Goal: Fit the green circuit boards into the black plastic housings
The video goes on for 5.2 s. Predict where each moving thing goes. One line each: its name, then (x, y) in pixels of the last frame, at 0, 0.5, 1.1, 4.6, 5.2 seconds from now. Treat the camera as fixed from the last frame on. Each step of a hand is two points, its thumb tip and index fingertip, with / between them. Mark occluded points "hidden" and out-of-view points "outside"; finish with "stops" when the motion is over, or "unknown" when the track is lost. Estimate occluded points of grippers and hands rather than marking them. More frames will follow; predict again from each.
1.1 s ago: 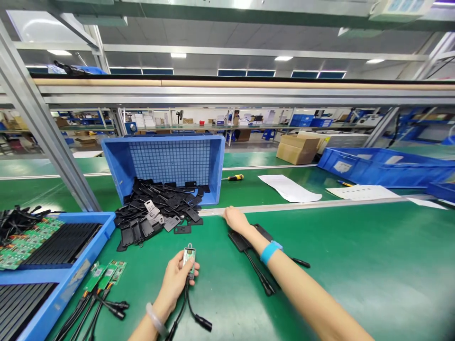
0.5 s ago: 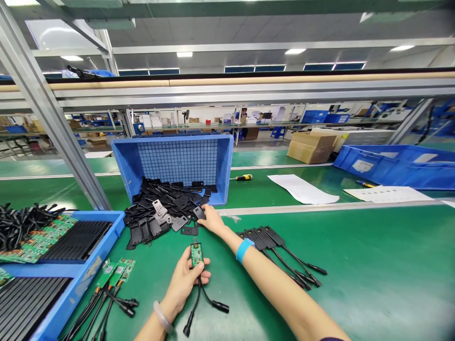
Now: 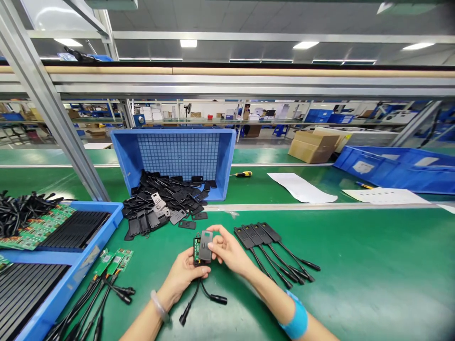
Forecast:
black plastic housing cover: (205, 245) (203, 254) (203, 257) hidden hidden
right hand: (206, 244)/(207, 231) (206, 252)/(204, 241) (204, 250)/(203, 249) outside unknown

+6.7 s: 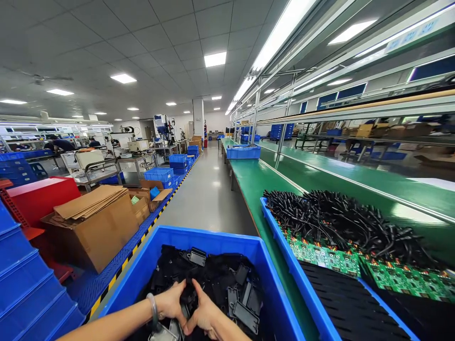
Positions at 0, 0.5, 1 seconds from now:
handful of black plastic housings: (189, 298) (190, 283) (230, 251)
left hand: (183, 338)/(191, 283) (184, 317)/(192, 276) (218, 275)/(226, 244)
right hand: (189, 340)/(195, 281) (189, 316)/(191, 272) (216, 288)/(232, 242)

